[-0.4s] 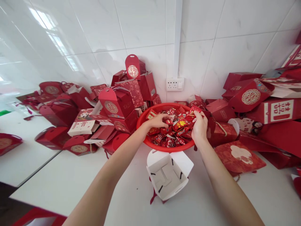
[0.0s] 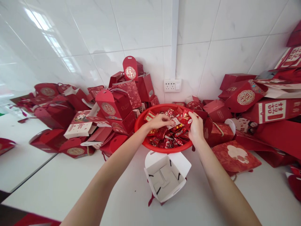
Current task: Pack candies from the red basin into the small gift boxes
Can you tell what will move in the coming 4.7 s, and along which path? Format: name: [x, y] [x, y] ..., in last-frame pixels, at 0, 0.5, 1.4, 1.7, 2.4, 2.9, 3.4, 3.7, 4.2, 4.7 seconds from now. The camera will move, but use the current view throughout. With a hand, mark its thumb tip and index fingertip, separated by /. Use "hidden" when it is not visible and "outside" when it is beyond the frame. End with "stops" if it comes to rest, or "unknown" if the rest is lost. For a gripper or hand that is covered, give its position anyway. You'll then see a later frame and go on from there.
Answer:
red and white candy packet with large characters: hidden hidden [169, 123] [169, 123] [169, 123] [162, 127] [164, 128] [165, 128] [153, 137] [153, 137]
right hand: [188, 112]/[189, 115] [189, 107]/[181, 109] [178, 113]/[180, 112] [178, 115]/[182, 114] [183, 111]/[183, 114] [186, 110]/[186, 113] [186, 110]/[186, 113] [186, 110]/[186, 113] [186, 110]/[186, 113] [183, 112]/[183, 113]

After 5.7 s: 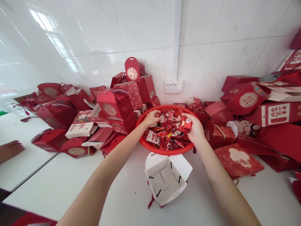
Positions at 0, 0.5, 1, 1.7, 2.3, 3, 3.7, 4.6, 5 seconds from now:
large red candy packet with bride and groom print: hidden hidden hidden [175, 114] [180, 119] stops
left hand: [159, 120]/[161, 114] [159, 134]/[162, 129] [167, 123]/[160, 125] [171, 106]/[169, 108] [164, 126]/[163, 127] [161, 134]/[164, 130] [167, 118]/[164, 117] [166, 110]/[163, 107] [162, 110]/[162, 106]
right hand: [185, 115]/[183, 115] [185, 114]/[184, 114] [185, 114]/[184, 115] [186, 116]/[189, 116] [189, 115]/[192, 116] stops

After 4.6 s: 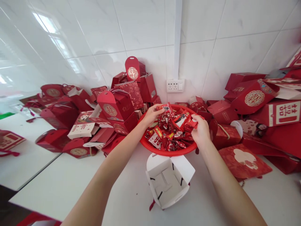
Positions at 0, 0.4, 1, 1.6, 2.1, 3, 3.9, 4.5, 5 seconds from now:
left hand: [166, 110]/[163, 107] [162, 110]/[162, 106] [165, 109]/[162, 108] [166, 109]/[164, 109] [167, 112]/[165, 111] [165, 113]/[164, 110] [170, 110]/[171, 119] [158, 115]/[160, 118] [157, 128]/[160, 128]

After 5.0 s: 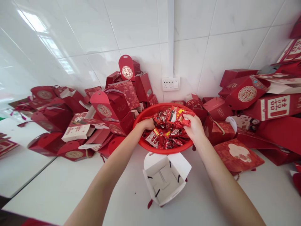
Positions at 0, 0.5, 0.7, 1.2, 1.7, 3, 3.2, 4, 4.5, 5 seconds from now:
left hand: [155, 127]/[157, 127] [155, 129]/[159, 130] [153, 134]/[158, 136] [155, 130]/[155, 130] [160, 116]/[157, 117] [164, 133]/[165, 133] [163, 133]/[165, 132] [167, 119]/[166, 117] [168, 114]/[166, 116] [166, 127]/[164, 125]

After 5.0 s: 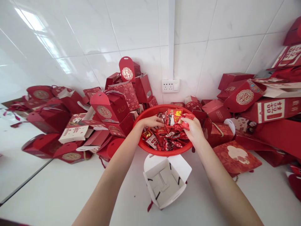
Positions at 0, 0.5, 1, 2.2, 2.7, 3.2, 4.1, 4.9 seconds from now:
small red gift box with white interior and cord handles: [166, 181] [166, 181] [166, 181] [166, 181] [166, 181] [166, 181] [166, 181] [160, 186]
handful of red wrapped candies: [185, 123] [186, 122] [184, 123] [158, 153] [154, 189] [154, 189] hidden hidden
large red candy packet with bride and groom print: [175, 117] [175, 117] [174, 118] [146, 122] [150, 126] [167, 136] [160, 187] [160, 187]
small orange-red wrapped candy: [159, 120] [160, 118] [165, 173] hidden hidden hidden hidden hidden
left hand: [165, 129]/[163, 127] [164, 122]/[164, 116] [165, 156]/[175, 148] [146, 120]/[146, 111] [149, 125]/[150, 114] [165, 136]/[168, 123] [148, 136]/[152, 128] [147, 187]/[149, 154]
right hand: [180, 118]/[185, 115] [181, 117]/[185, 115] [180, 118]/[184, 115] [154, 154]/[160, 166] [161, 145]/[160, 147] [169, 136]/[163, 119] [177, 166]/[178, 165] [180, 188]/[174, 181]

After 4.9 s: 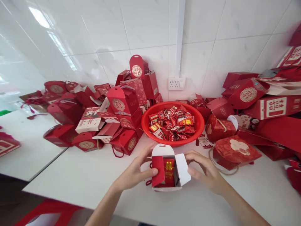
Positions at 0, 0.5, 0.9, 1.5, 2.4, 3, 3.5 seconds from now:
small red gift box with white interior and cord handles: [167, 171] [168, 172] [166, 177] [168, 174] [159, 166] [158, 170] [164, 163]
left hand: [158, 169]/[158, 143] [164, 170]/[159, 146] [158, 176]/[161, 164] [166, 170]/[166, 168] [158, 158]/[154, 149] [155, 155]/[150, 142] [167, 152]/[165, 133]
right hand: [187, 169]/[182, 164] [182, 189]/[170, 167] [176, 188]/[168, 170] [177, 173]/[175, 153] [194, 161]/[193, 156] [175, 161]/[171, 158] [166, 158]/[156, 133]

